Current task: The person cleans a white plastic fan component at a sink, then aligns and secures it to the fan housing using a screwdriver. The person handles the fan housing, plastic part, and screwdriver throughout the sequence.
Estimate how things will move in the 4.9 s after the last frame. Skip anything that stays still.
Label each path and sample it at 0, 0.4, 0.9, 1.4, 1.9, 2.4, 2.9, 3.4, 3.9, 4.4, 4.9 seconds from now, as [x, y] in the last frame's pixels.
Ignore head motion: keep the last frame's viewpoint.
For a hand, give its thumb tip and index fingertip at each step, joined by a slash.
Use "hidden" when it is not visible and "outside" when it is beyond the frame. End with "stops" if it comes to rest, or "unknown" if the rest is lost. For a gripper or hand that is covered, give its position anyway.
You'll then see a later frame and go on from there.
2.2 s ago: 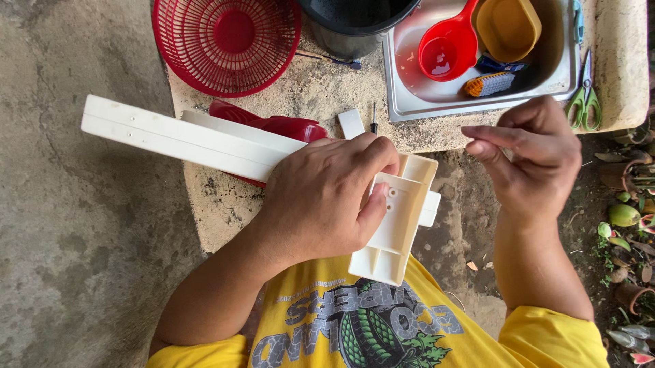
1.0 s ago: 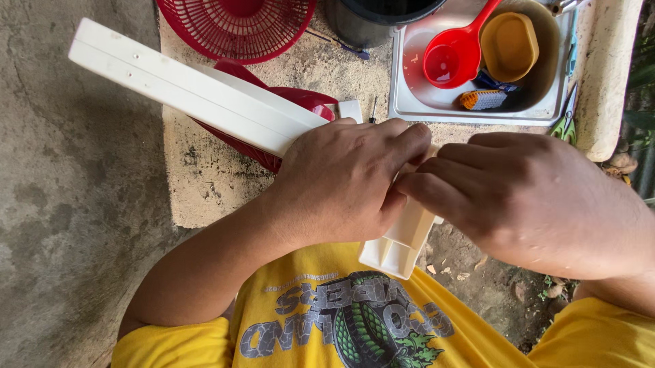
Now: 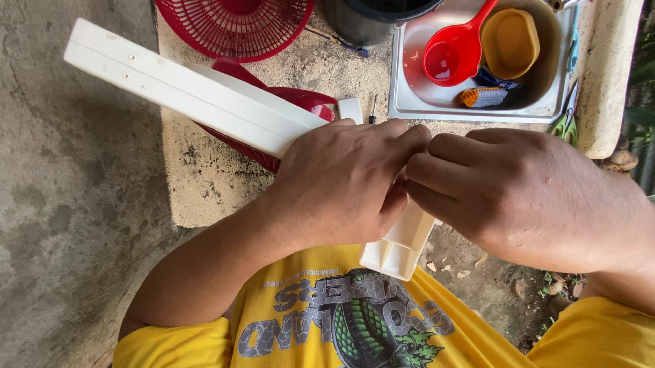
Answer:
white fan housing with red blades: [242, 112] [251, 118] [292, 123] [341, 123] [296, 124] [275, 122] [261, 121] [255, 115] stops
cream ribbed plastic fan foot: [405, 221] [408, 220] [417, 223] [425, 224] [429, 220] [422, 219] [418, 214] [419, 212] [418, 211] [422, 212] [424, 211]
black-handled screwdriver: [372, 113] [372, 113] [372, 113] [372, 113] [381, 125] [411, 129] [545, 201] [501, 212] [480, 205] [447, 196] [476, 203]
left hand: [413, 187]/[419, 142] [410, 187]/[407, 162] [407, 190]/[412, 172] [417, 191]/[422, 175] [414, 190]/[423, 168] [411, 187]/[418, 167] [402, 179]/[412, 163] [406, 181]/[414, 158] [405, 181]/[415, 159] [412, 181]/[420, 157] [413, 180]/[423, 157]
right hand: [450, 204]/[424, 175] [441, 207]/[427, 178] [520, 64]/[524, 78] [380, 116]/[399, 117] [378, 121]/[391, 121] [413, 127]/[418, 124] [546, 213]/[569, 183] [515, 242]/[513, 211] [544, 269]/[501, 207] [487, 249]/[465, 193] [497, 237]/[475, 203]

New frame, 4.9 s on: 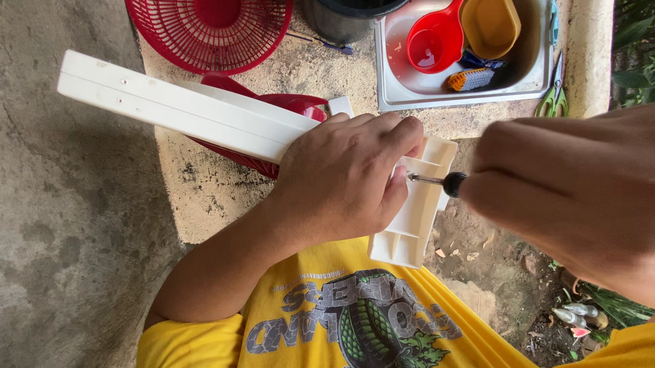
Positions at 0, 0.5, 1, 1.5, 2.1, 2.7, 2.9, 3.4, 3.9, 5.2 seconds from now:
white fan housing with red blades: [244, 124] [245, 122] [246, 122] [242, 122] [266, 133] [263, 135] [265, 139] [263, 135] [269, 137] [271, 132]
cream ribbed plastic fan foot: [411, 200] [411, 200] [409, 200] [405, 200] [394, 220] [393, 214] [393, 219] [391, 214] [398, 206] [402, 213]
black-handled screwdriver: [452, 184] [447, 180] [448, 177] [437, 177] hidden hidden hidden hidden hidden hidden
left hand: [399, 172]/[405, 149] [399, 170]/[405, 147] [399, 172]/[403, 150] [394, 172]/[399, 148] [394, 178]/[391, 148] [394, 174]/[385, 151] [397, 174]/[388, 146] [396, 171]/[380, 151] [396, 174]/[395, 144] [406, 180]/[398, 143]
right hand: [481, 217]/[455, 185] [480, 220]/[456, 183] [501, 223]/[463, 178] [475, 210]/[457, 182] [496, 220]/[454, 179] [495, 203]/[435, 150] [495, 220]/[450, 192] [502, 237]/[460, 212] [410, 187]/[436, 151] [458, 210]/[447, 150]

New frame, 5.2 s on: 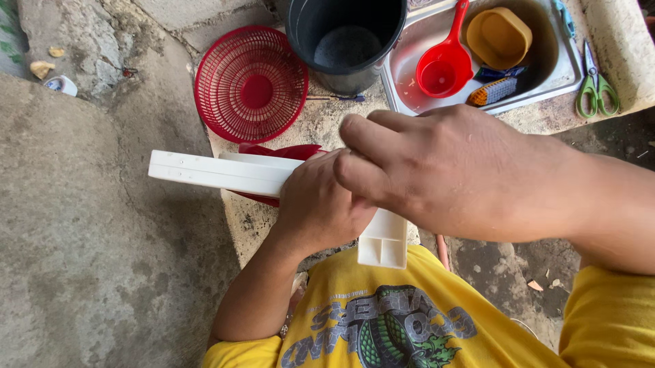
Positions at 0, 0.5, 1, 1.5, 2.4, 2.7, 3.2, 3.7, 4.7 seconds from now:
cream ribbed plastic fan foot: [385, 220] [383, 229] [386, 222] [384, 217] [382, 233] [381, 216] [378, 211] [376, 222] [385, 210]
black-handled screwdriver: hidden [373, 194] [391, 181] hidden hidden hidden hidden [391, 193] [433, 204]
right hand: [398, 206]/[366, 163] [350, 208]/[370, 178] [384, 216]/[366, 173] [404, 201]/[423, 167] [426, 227]/[365, 200] [440, 209]/[385, 178] [412, 179]/[379, 157] [393, 221]/[377, 216] [475, 209]/[508, 209]

